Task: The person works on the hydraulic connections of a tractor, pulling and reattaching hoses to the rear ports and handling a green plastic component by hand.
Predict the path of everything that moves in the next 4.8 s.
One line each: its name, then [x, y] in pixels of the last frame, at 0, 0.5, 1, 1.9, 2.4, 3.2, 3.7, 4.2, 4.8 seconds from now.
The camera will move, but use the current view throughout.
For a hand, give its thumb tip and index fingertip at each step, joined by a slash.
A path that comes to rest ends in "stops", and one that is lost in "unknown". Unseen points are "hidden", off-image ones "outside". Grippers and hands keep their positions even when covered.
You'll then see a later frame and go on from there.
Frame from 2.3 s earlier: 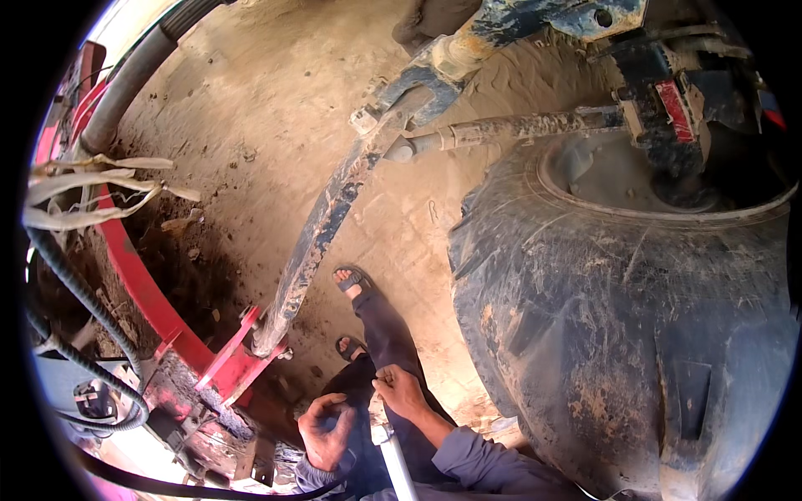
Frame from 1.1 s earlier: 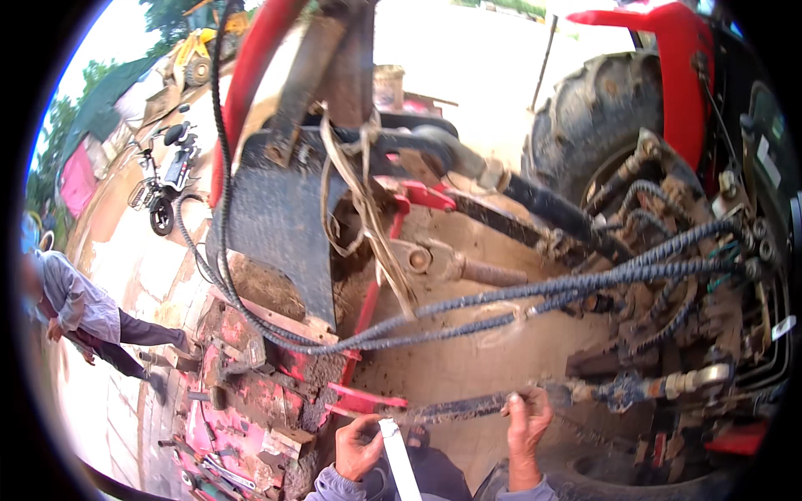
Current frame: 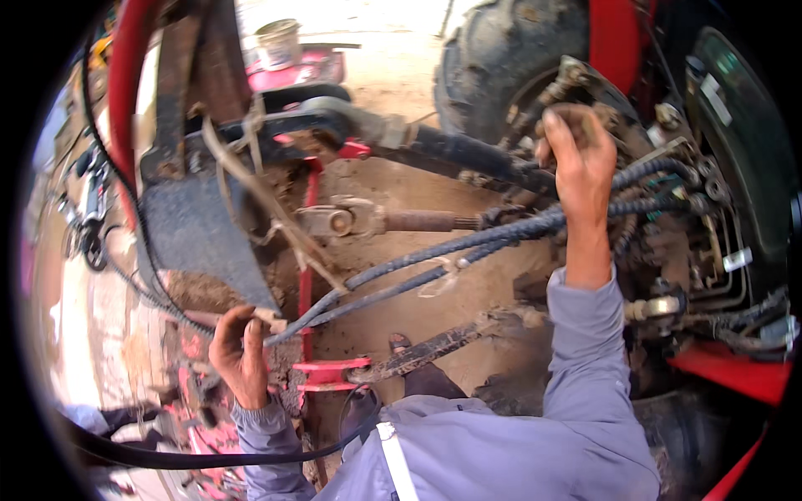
black spiral-wrapped hydraulic hose: [407, 259] [407, 259] [473, 244] [385, 271] [388, 261] [381, 253] [376, 254] [469, 231] [463, 235]
left hand: [251, 321]/[247, 310] [394, 316]/[385, 306] [407, 316]/[404, 310] [385, 393]/[381, 384] [390, 435]/[387, 426] [403, 448]/[399, 437] [370, 441]/[366, 431] [386, 421]/[381, 412] [406, 361]/[401, 352]
right hand: [550, 115]/[548, 118] [659, 256]/[657, 256] [694, 203]/[677, 196] [678, 199]/[679, 190] [678, 196]/[678, 185] [676, 185]/[678, 174] [678, 160]/[670, 156] [683, 194]/[670, 183] [676, 188]/[666, 183]

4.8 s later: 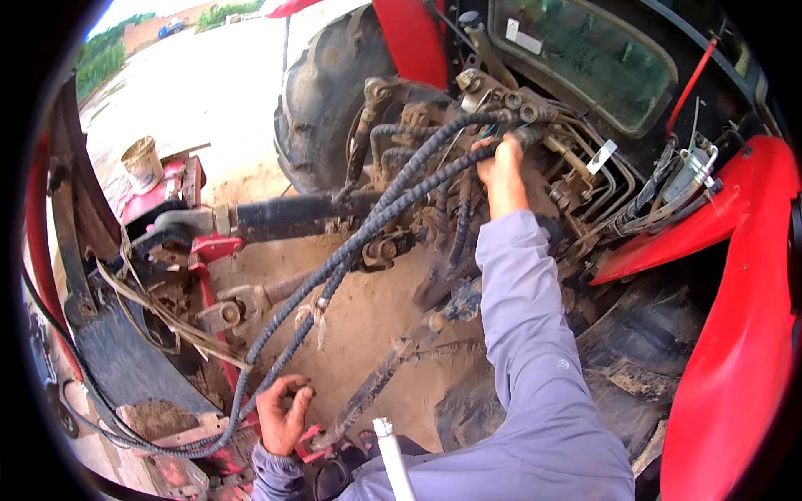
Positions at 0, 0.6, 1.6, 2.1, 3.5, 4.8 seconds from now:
black spiral-wrapped hydraulic hose: [323, 269] [292, 277] [329, 313] [345, 268] [475, 182] [493, 168]
left hand: [309, 392]/[304, 387] [299, 498]/[296, 494] [286, 440]/[280, 436] [220, 447]/[221, 444] [469, 190]/[451, 200] [498, 166]/[480, 167]
right hand: [507, 133]/[494, 134] [519, 104]/[511, 101] [525, 150]/[514, 156] [497, 162]/[491, 170] [511, 170]/[483, 174] [515, 168]/[496, 170]

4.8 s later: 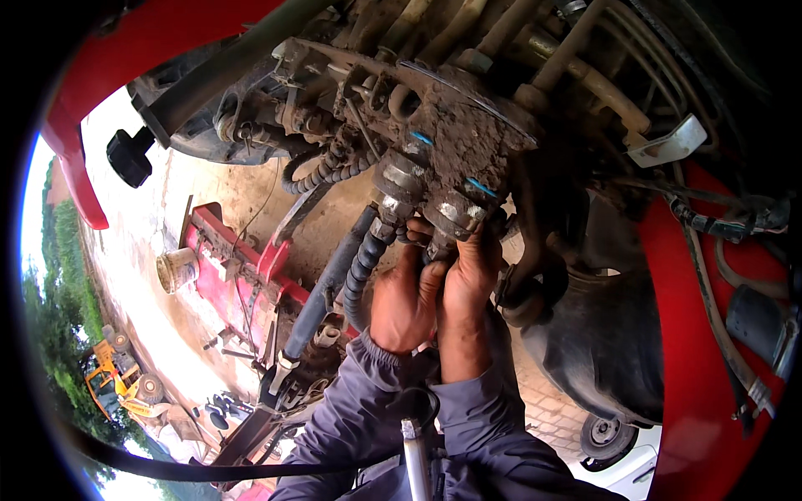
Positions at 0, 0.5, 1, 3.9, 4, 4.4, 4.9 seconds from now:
black spiral-wrapped hydraulic hose: [437, 248] [444, 245] [421, 274] outside outside outside outside
left hand: [441, 264]/[422, 228] [441, 263]/[427, 234] [425, 297]/[407, 295] outside outside outside outside
right hand: [474, 219]/[449, 203] [484, 211]/[460, 195] [513, 198]/[489, 178] outside outside outside outside

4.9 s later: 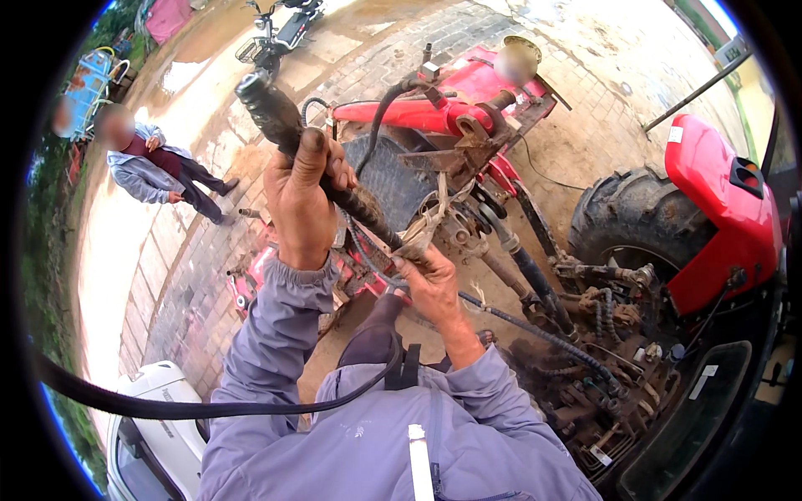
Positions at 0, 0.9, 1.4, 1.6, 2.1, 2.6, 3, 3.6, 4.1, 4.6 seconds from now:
black spiral-wrapped hydraulic hose: [363, 210] [457, 208] [466, 235] [476, 247] [467, 286] [468, 306] [432, 286] [403, 268] [371, 297] [374, 301]
beige strap tie: [426, 225] [449, 227] [453, 244] [460, 222] [459, 221] [449, 174] [429, 211] stops
left hand: [310, 132]/[329, 154] [458, 240]/[435, 206] [457, 266]/[444, 240] [470, 270]/[462, 243] [443, 244]/[434, 231] [432, 155]/[421, 152] [449, 301]/[445, 276] [444, 279]/[424, 270] [392, 305]/[383, 305] [393, 309]/[388, 306]
right hand: [401, 260]/[399, 251] [440, 237]/[432, 222] [447, 268]/[438, 252] [455, 270]/[451, 260] [456, 265]/[463, 252] [461, 284]/[470, 285] [516, 222]/[517, 223] [470, 175]/[470, 181] [444, 214]/[447, 215] [441, 221]/[445, 221]

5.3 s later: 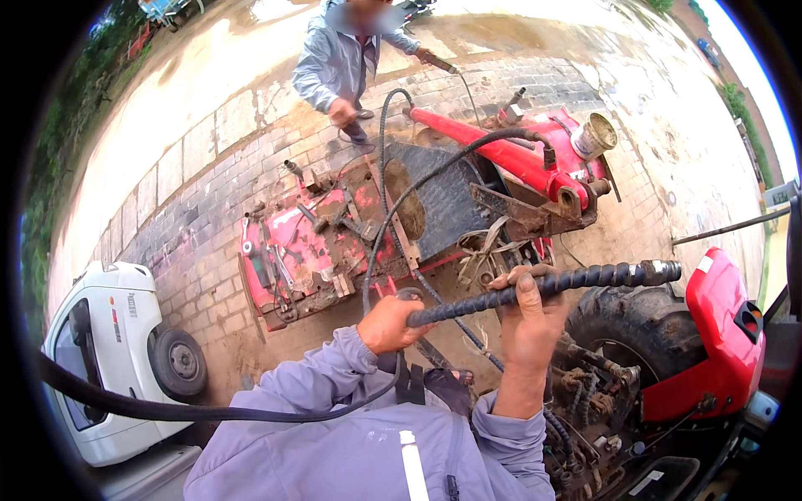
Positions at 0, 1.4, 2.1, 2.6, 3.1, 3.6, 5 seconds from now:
black spiral-wrapped hydraulic hose: [426, 317] [438, 312] [423, 298] [320, 287] [322, 285] [324, 296] [352, 244]
left hand: [434, 324]/[429, 320] [419, 320]/[411, 320] [413, 305]/[405, 305] [321, 229]/[312, 240] [310, 212]/[303, 223] [325, 231]/[316, 232] [344, 198]/[338, 200]
right hand: [527, 278]/[528, 272] [499, 290]/[505, 279] [492, 306]/[496, 293] [486, 334]/[486, 332] [490, 331]/[491, 330] [475, 340]/[474, 341] [464, 358]/[465, 360]

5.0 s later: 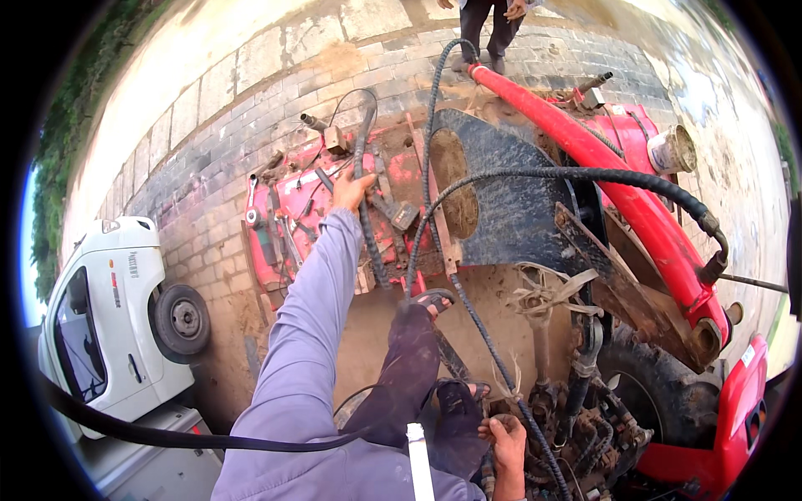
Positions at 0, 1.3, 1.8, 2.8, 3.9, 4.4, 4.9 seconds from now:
black spiral-wrapped hydraulic hose: [373, 250] [454, 281] [454, 281] hidden hidden hidden hidden
black spiral-wrapped hydraulic hose with white tie: [495, 357] [495, 357] [495, 357] [513, 415] [500, 408] [501, 416] [512, 373]
left hand: [369, 179]/[360, 179] [462, 343]/[460, 338] [538, 401]/[532, 395] [556, 495]/[557, 480] [553, 496]/[558, 485] [552, 494]/[556, 484] [563, 467]/[565, 456]
right hand: [492, 420]/[491, 418] [507, 453]/[504, 450] [531, 498]/[527, 494] outside/[560, 491] stops

